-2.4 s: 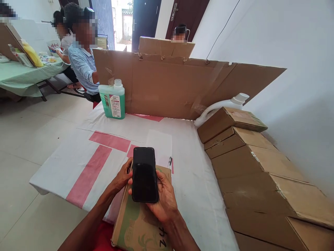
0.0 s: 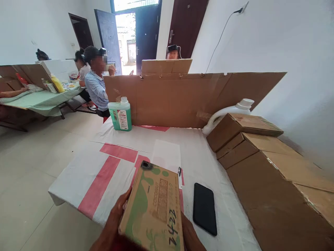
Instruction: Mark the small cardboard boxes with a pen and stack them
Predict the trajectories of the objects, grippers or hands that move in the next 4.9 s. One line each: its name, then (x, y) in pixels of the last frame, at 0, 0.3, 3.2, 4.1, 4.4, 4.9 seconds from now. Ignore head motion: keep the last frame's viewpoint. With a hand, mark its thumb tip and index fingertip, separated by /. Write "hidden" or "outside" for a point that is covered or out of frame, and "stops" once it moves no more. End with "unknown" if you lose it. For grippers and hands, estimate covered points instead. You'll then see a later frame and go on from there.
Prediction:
green-printed cardboard box: (153, 206) (140, 180) (113, 124) stops
long narrow taped cardboard box: hidden hidden (225, 215) (146, 178) (148, 181) (149, 178)
left hand: (121, 202)/(133, 191) (109, 174)/(122, 167) (186, 245)/(179, 196) (134, 199)/(136, 184) (128, 178)/(126, 169) (125, 164)/(127, 163)
right hand: (170, 244)/(174, 212) (160, 199)/(163, 177) unknown

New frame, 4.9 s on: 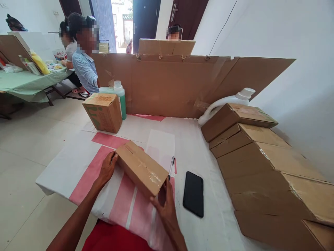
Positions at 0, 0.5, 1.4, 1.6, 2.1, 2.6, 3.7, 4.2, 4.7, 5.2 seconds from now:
long narrow taped cardboard box: (142, 169) (143, 159) (146, 198) (145, 200) (146, 201) (143, 200) (148, 202) (148, 198) (149, 194) (146, 202)
black and clear pen: (171, 167) (171, 167) (171, 167) (171, 167) (171, 167) (171, 167) (189, 159) (179, 159) (177, 160) (175, 168)
left hand: (118, 155)/(120, 153) (116, 161)/(113, 152) (127, 187)/(123, 198) (134, 176)/(132, 170) (136, 173)/(137, 167) (146, 161)/(146, 155) (155, 176)/(153, 159) (155, 177)/(153, 159) (155, 176)/(153, 159) (155, 173)/(152, 158)

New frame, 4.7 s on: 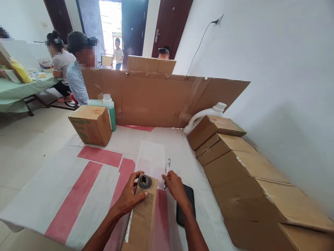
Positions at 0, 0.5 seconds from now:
long narrow taped cardboard box: (141, 215) (138, 224)
black and clear pen: (167, 173) (166, 181)
right hand: (163, 171)/(166, 175) (179, 197)/(190, 201)

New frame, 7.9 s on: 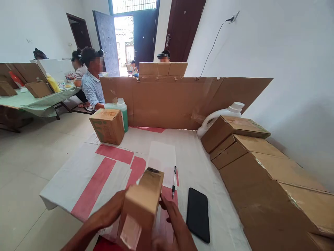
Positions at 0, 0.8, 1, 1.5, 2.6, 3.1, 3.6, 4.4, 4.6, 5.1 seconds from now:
long narrow taped cardboard box: (141, 208) (122, 180) (90, 153) (104, 141) (102, 134) stops
flat square cardboard box: (290, 241) (290, 241) (290, 241) (290, 241) (290, 241) outside (267, 244) (143, 180) (148, 179) (146, 183)
left hand: (136, 195)/(147, 197) (121, 193)/(112, 176) (102, 168)/(94, 165) (103, 155)/(99, 146) unknown
right hand: (153, 231)/(159, 195) (131, 189)/(132, 179) (122, 161)/(121, 154) (110, 153)/(111, 142) (135, 165)/(135, 156) outside (239, 248)/(241, 240) (159, 202)/(162, 190) (166, 193)/(169, 184) (172, 177)/(165, 178)

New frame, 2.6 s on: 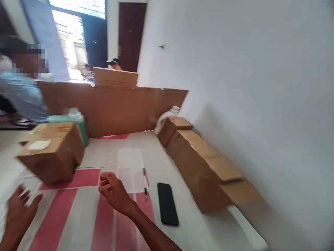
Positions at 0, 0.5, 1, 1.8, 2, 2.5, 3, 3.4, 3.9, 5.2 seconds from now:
flat square cardboard box: (230, 195) (236, 202) (215, 216) (116, 203) (121, 199) (120, 207) (123, 213) (120, 247) (125, 243) (139, 236)
black and clear pen: (145, 183) (145, 183) (145, 183) (145, 183) (145, 183) (145, 183) (145, 183) (145, 183) (144, 180) (159, 168)
right hand: (104, 187)/(103, 176) (285, 224)/(249, 200) (199, 225)/(199, 216) (136, 217)/(137, 201) (142, 204)/(142, 191) (144, 185)/(138, 187) unknown

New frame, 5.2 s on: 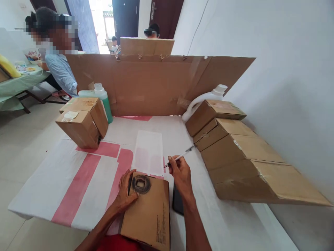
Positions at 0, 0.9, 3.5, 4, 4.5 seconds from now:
black smartphone: (177, 201) (183, 191) (145, 197) stops
flat square cardboard box: (147, 209) (146, 210) (138, 215) (138, 217) (138, 218)
black and clear pen: (179, 156) (164, 163) stops
left hand: (136, 194)/(135, 172) (137, 191)/(134, 171) (137, 191)/(135, 172) (136, 185)/(135, 173) (136, 190)/(134, 172)
right hand: (167, 158)/(167, 164) (173, 190)/(186, 193) (152, 190)/(138, 184) stops

